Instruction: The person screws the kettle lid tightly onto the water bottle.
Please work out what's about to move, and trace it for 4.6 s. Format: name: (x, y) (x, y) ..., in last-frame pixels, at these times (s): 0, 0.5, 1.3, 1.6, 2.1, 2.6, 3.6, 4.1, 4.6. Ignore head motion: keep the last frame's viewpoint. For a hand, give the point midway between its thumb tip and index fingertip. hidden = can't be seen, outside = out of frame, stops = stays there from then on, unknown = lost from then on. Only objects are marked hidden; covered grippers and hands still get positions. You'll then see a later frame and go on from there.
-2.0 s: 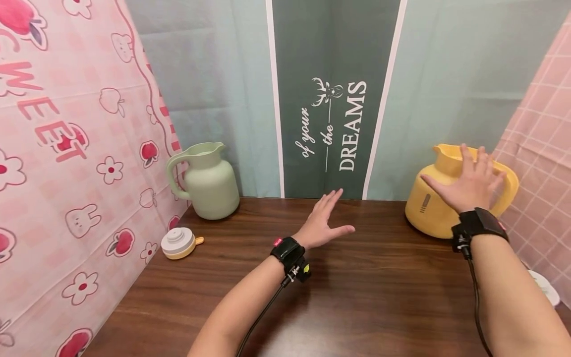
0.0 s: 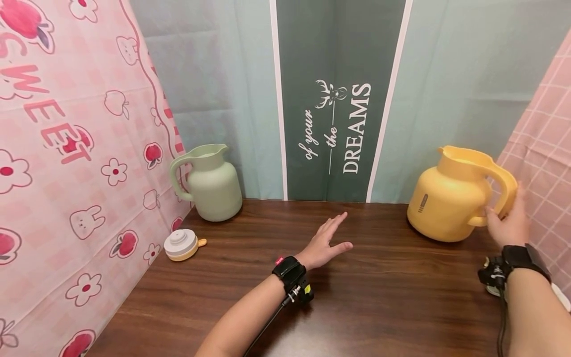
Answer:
yellow thermos jug: (451, 197) (438, 200) (399, 207) (380, 212) (360, 219) (343, 226) (333, 233) (331, 239) (331, 246)
left hand: (356, 228) (356, 228) (351, 227) (348, 225) (341, 222) (328, 219) (321, 228) (318, 234) (316, 242)
right hand: (520, 195) (500, 198) (458, 203) (437, 205) (418, 208) (400, 212) (386, 219) (385, 228) (387, 237)

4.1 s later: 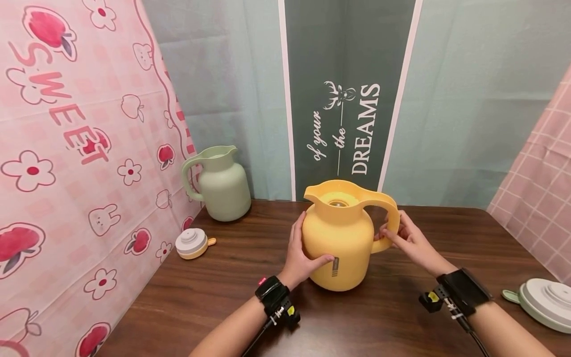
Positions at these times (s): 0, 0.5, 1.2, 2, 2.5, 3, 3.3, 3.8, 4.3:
yellow thermos jug: (338, 239) (338, 246) (337, 251) stops
left hand: (325, 234) (322, 242) (320, 247) (262, 227) (228, 225) (209, 232) (208, 236) (203, 240) (201, 238)
right hand: (394, 229) (395, 238) (393, 244) stops

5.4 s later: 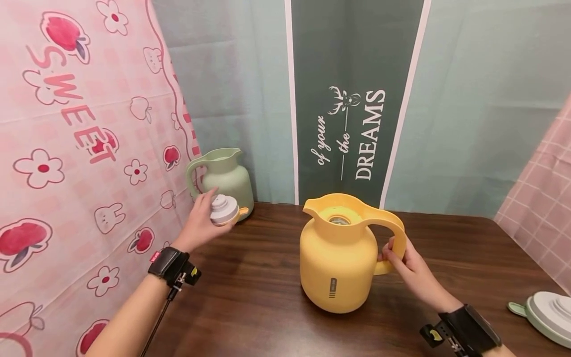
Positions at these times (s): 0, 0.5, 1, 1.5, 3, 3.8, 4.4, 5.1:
yellow and white lid: (224, 210) (239, 206) (248, 185) (285, 164) (349, 201) (350, 204) stops
left hand: (228, 207) (244, 202) (252, 178) (281, 164) (367, 188) (363, 208) (372, 198) (365, 194)

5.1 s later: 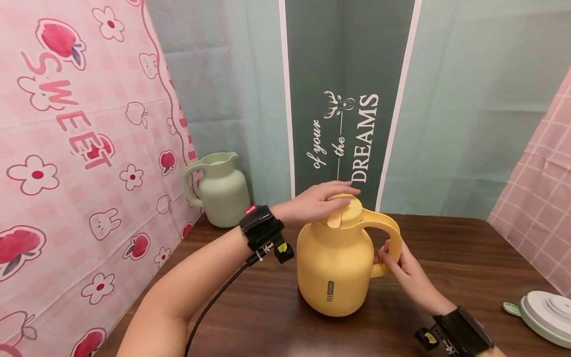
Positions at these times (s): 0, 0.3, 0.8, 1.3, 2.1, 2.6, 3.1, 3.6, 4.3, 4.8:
left hand: (362, 197) (353, 195) (355, 206) (359, 210) (353, 210) (351, 210) (360, 210) (358, 210) (354, 213) (363, 208)

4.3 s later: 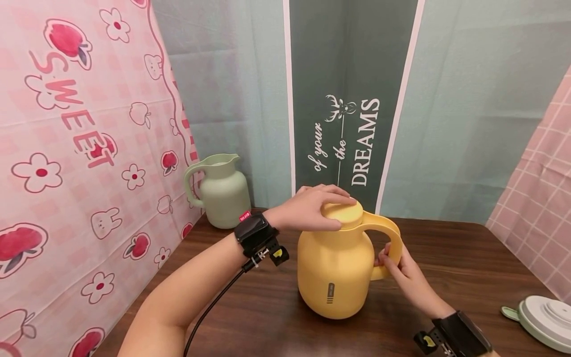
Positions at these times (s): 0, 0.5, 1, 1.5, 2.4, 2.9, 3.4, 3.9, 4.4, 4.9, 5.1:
left hand: (355, 215) (364, 210) (357, 212) (355, 214) (356, 210) (362, 203) (363, 210) (362, 211) (361, 211) (369, 211) (367, 213)

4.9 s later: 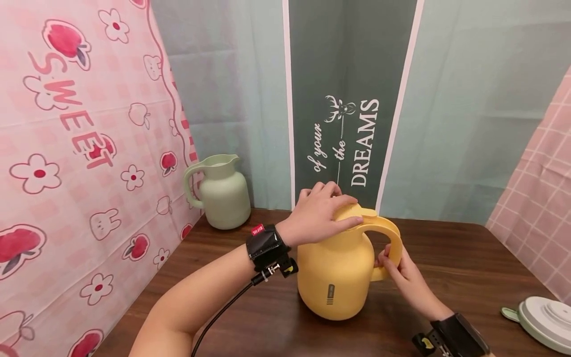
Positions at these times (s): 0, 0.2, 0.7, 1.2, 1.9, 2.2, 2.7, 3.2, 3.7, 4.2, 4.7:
left hand: (369, 212) (366, 214) (359, 219) (368, 207) (359, 220) (354, 220) (366, 220) (360, 220) (362, 223) (356, 218) (353, 221)

